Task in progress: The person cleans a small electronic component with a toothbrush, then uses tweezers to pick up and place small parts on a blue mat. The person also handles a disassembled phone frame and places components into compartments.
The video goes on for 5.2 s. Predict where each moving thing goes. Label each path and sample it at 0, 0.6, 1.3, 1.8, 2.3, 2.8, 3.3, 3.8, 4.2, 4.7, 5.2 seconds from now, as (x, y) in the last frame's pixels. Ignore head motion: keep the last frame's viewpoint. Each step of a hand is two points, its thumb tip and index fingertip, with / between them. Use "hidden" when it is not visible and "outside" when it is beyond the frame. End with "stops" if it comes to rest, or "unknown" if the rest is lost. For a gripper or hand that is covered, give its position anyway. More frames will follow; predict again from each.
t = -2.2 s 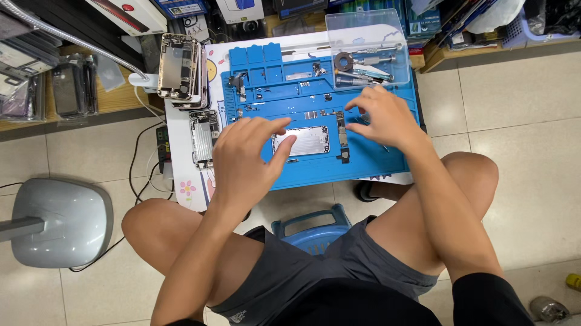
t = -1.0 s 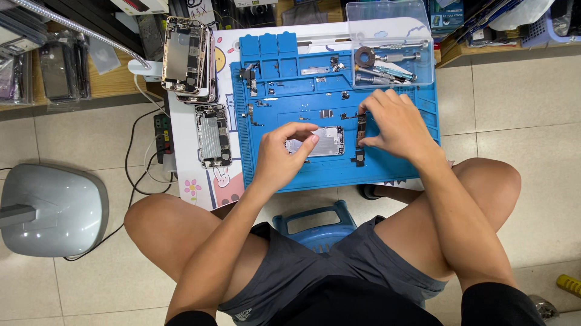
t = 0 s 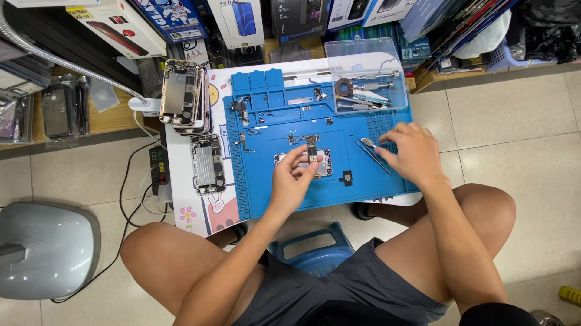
phone logic board: (312, 151) (303, 145) (303, 149) (313, 158) (306, 139) (288, 113) (297, 114) (294, 109) (297, 114) (296, 113) (301, 119)
white toothbrush: (376, 148) (354, 143) (339, 129) (338, 152) (328, 120) (330, 92) (308, 100) (319, 86) (313, 94) (312, 95) (309, 108)
left hand: (315, 165)/(309, 146) (307, 158)/(303, 141) (305, 164)/(303, 146) (316, 172)/(313, 153) (295, 124)/(301, 123) (285, 103)/(283, 97) (294, 101)/(288, 90) (291, 99)/(285, 90) (297, 104)/(290, 93) (293, 106)/(284, 94) (298, 110)/(286, 98)
right hand: (380, 150)/(382, 144) (352, 143)/(345, 142) (339, 127)/(332, 126) (319, 150)/(320, 156) (307, 123)/(307, 129) (331, 97)/(326, 92) (313, 102)/(302, 95) (326, 90)/(314, 81) (319, 98)/(308, 90) (316, 98)/(308, 89) (313, 111)/(305, 104)

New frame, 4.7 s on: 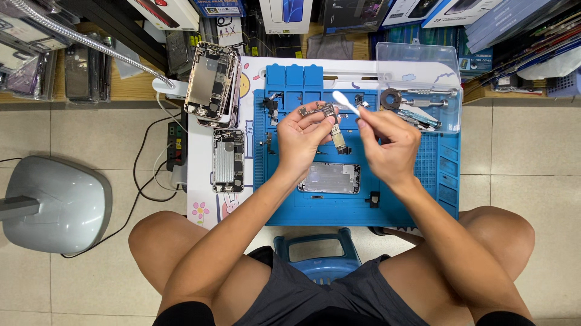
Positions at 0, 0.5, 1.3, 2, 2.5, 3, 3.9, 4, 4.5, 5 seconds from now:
phone logic board: (335, 128) (339, 135) (328, 150) stops
white toothbrush: (360, 114) (353, 128) (355, 135) (362, 129) (357, 130) (354, 136) (355, 139) (358, 134) stops
left hand: (334, 120)/(325, 104) (339, 127)/(327, 108) (333, 144)/(328, 121) (326, 145)/(321, 123) (330, 147)/(324, 123) stops
right hand: (363, 118)/(356, 107) (357, 131)/(350, 124) (359, 135)/(348, 130) (367, 131)/(356, 124) (363, 132)/(352, 127) (361, 137)/(350, 135) (359, 140)/(348, 136) (363, 135)/(353, 132) stops

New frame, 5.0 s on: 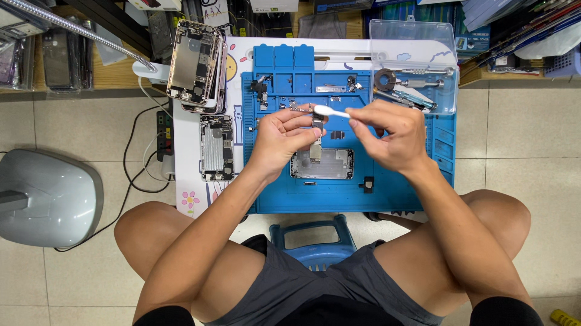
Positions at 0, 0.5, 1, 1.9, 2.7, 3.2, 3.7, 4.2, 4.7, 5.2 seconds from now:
phone logic board: (317, 134) (317, 135) (316, 136) (314, 131) (316, 135) (314, 130) (321, 124) (306, 117) (301, 112) (300, 112)
white toothbrush: (350, 116) (346, 122) (344, 125) (362, 109) (352, 111) (343, 142) (351, 127) (343, 125) (355, 124) (354, 122)
left hand: (320, 134)/(314, 110) (323, 134)/(317, 109) (322, 134)/(316, 109) (318, 130)/(313, 105) (322, 135)/(317, 108) (318, 125)/(311, 101) (308, 114)/(315, 104) (297, 108)/(303, 101) (286, 103)/(293, 97) (283, 104)/(288, 96)
right hand: (355, 116)/(344, 115) (350, 122)/(339, 122) (348, 125)/(338, 124) (364, 109)/(355, 105) (354, 111)/(346, 109) (324, 147)/(322, 154) (337, 129)/(338, 139) (340, 122)/(337, 127) (348, 121)/(350, 128) (350, 118)/(352, 127)

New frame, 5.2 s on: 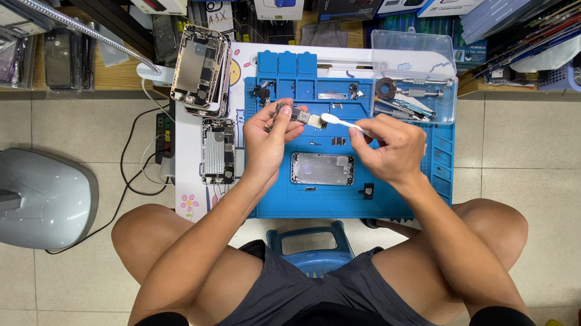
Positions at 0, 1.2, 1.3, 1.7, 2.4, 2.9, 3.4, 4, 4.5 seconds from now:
phone logic board: (302, 117) (320, 123) (322, 120) (325, 120) (302, 106) (315, 121) (321, 124) (324, 128) (318, 127)
white toothbrush: (357, 128) (365, 132) (368, 133) (351, 164) (346, 135) (353, 129) (358, 121) (371, 109) (375, 106)
left hand: (286, 108)/(291, 101) (307, 114)/(313, 105) (309, 112)/(302, 93) (320, 125)/(325, 117) (307, 117)/(307, 109) (311, 121)/(315, 119) (324, 131)/(321, 118) (326, 138)/(319, 111) (323, 133)/(313, 111)
right hand: (353, 124)/(354, 132) (337, 134)/(338, 136) (339, 131)/(341, 134) (344, 142)/(341, 139) (346, 135)/(349, 135) (353, 129)/(355, 129) (356, 121)/(362, 123) (371, 110)/(375, 114) (376, 109)/(382, 111)

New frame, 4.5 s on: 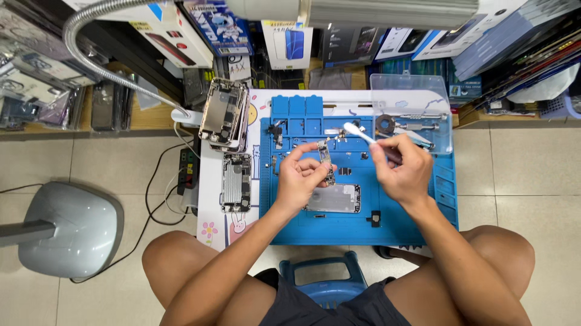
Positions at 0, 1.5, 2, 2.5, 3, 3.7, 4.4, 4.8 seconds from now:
phone logic board: (325, 160) (327, 178) (326, 179) (327, 181) (324, 178) (325, 182) stops
white toothbrush: (373, 142) (354, 159) (352, 156) (347, 163) (354, 155) (355, 161) (351, 171) (360, 163)
right hand: (374, 145)/(380, 146) (354, 158)/(355, 165) (351, 154)/(351, 161) (346, 161)/(345, 167) (351, 153)/(352, 158) (352, 158)/(355, 165) (346, 164)/(351, 170) (353, 159)/(358, 167)

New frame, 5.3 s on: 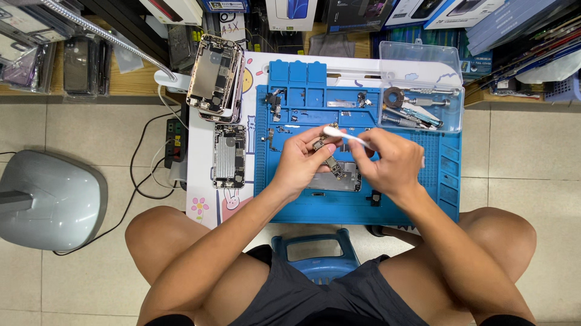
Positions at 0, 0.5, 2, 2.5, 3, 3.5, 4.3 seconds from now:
phone logic board: (328, 158) (328, 160) (340, 140) (335, 152) (337, 157) (339, 159) (331, 144)
white toothbrush: (358, 139) (366, 137) (369, 157) (365, 142) (348, 149) (354, 140) (363, 131)
left hand: (336, 146)/(335, 124) (333, 148)/(334, 126) (335, 139)/(330, 121) (336, 138)/(337, 124) (338, 148)/(340, 133) (341, 149)/(341, 139) (332, 140)/(331, 121)
right hand: (352, 135)/(359, 146) (360, 134)/(365, 142) (342, 155)/(338, 156) (372, 141)/(366, 142) (351, 144)/(350, 151) (359, 137)/(360, 143) (366, 128)/(369, 135)

